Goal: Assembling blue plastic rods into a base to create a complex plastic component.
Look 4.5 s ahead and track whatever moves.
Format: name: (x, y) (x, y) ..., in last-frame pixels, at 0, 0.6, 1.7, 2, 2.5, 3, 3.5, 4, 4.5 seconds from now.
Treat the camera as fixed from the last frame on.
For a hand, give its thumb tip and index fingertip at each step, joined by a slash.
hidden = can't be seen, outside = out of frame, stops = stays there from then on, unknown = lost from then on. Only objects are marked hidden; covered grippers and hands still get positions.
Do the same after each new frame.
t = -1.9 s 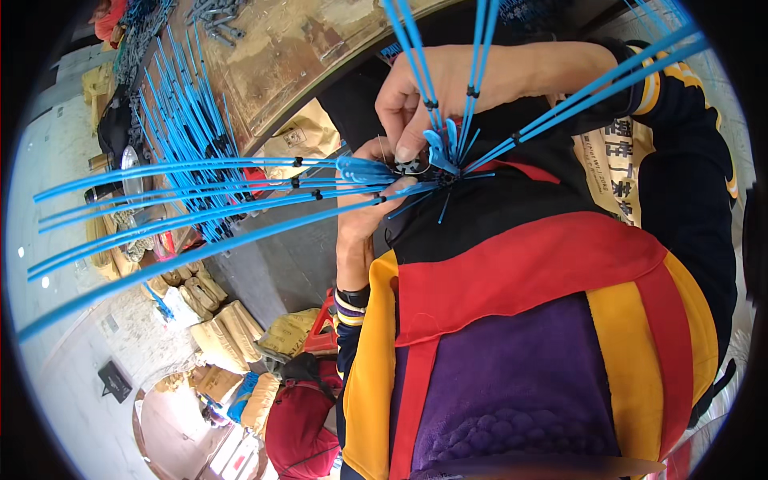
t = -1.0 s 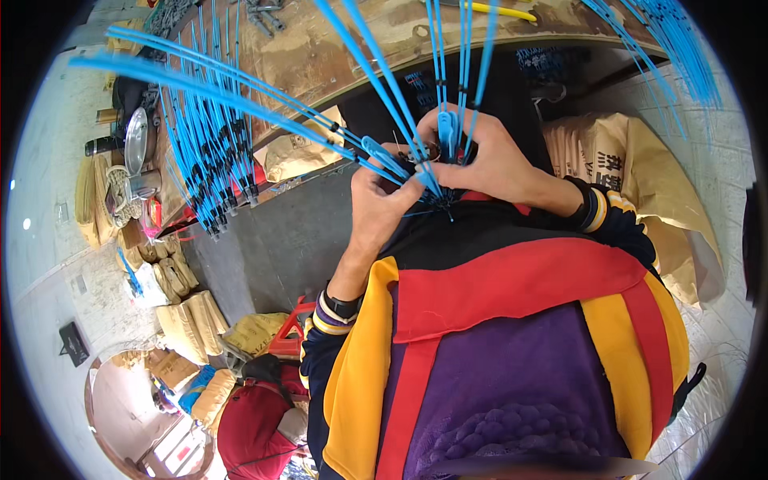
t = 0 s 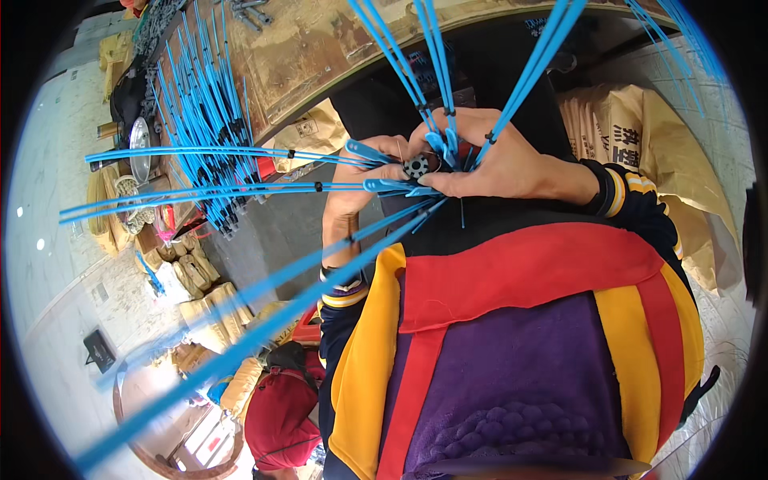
blue umbrella frame assembly: (418, 170) (419, 166) (419, 112) (442, 108) (439, 105) (411, 152) (398, 151) (383, 101) (381, 171)
yellow-handled cutting pliers: outside outside outside outside outside outside outside outside (472, 153)
left hand: (407, 179)/(404, 164) (410, 169)/(418, 134) (428, 129)/(403, 112) (461, 124)/(428, 107) (443, 126)/(425, 102) (420, 170)/(405, 152) (419, 167)/(403, 146) (408, 119)/(394, 109) (407, 169)/(402, 145)
right hand: (432, 179)/(421, 150) (437, 165)/(413, 131) (419, 126)/(422, 76) (486, 104)/(457, 68) (521, 72)/(469, 66) (439, 167)/(438, 163) (450, 150)/(451, 148) outside (484, 157)/(459, 138)

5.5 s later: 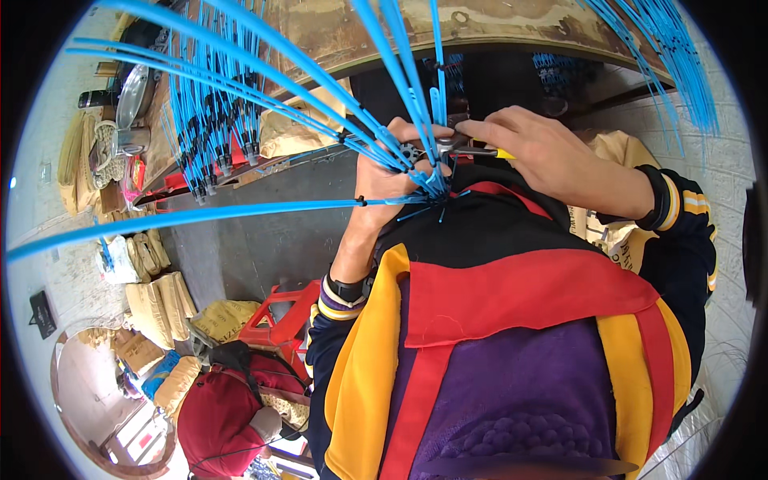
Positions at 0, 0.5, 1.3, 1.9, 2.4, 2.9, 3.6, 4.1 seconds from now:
blue umbrella frame assembly: (410, 156) (416, 155) (423, 138) (382, 156) (374, 171) (372, 166) (397, 147) (191, 145)
yellow-handled cutting pliers: (494, 152) (497, 173) (505, 160) (458, 157) (448, 171) (451, 161) (465, 133) (487, 72)
left hand: (442, 170)/(445, 133) (442, 178)/(455, 138) (448, 166)/(455, 127) (421, 173)/(422, 138) (403, 187)/(391, 167) (406, 182)/(396, 160) (427, 166)/(425, 140) (135, 70)/(148, 71)
right hand: (500, 151)/(468, 127) (515, 214)/(489, 191) (520, 195)/(502, 170) (465, 160)/(458, 139) (437, 183)/(455, 197) (438, 171)/(470, 187) (476, 153)/(483, 134) (474, 76)/(471, 87)

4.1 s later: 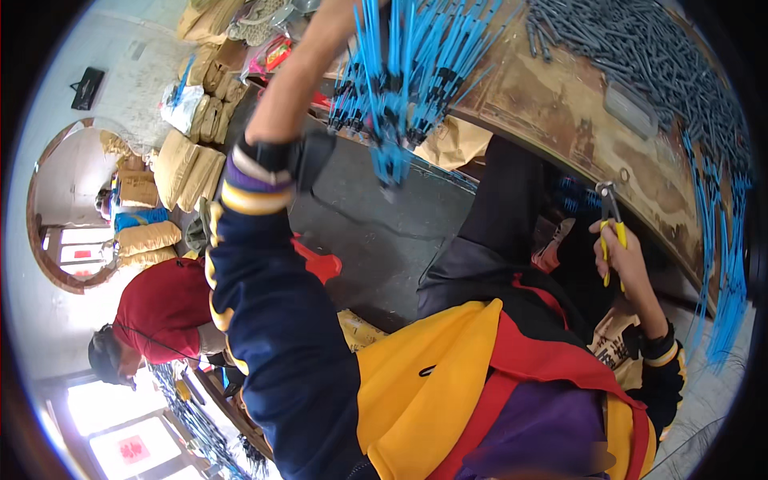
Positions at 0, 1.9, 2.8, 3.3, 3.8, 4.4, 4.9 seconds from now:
yellow-handled cutting pliers: (612, 228) (685, 221) stops
bunch of blue folding ribs: hidden hidden hidden (615, 160) (625, 149) (613, 154) (619, 159)
left hand: outside (599, 379)/(678, 264) (654, 145)/(665, 129) (607, 107)/(610, 100) (635, 106)/(636, 96) (613, 131)/(610, 123) (638, 121)/(639, 116)

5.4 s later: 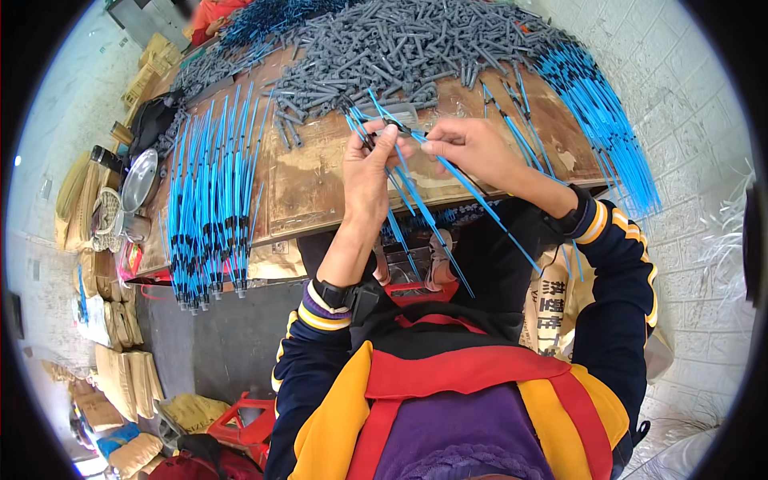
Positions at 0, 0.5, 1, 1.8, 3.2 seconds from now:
bunch of blue folding ribs: (394, 174) (393, 186) (348, 215) (404, 164) (387, 182)
left hand: (389, 132)/(385, 124) (380, 134)/(383, 130) (254, 210)/(261, 197) (408, 113)/(405, 107) (360, 160)/(349, 144)
right hand: (429, 148)/(431, 151) (429, 150)/(427, 156) (511, 119)/(519, 117) (480, 121)/(489, 113) (543, 97)/(547, 98)

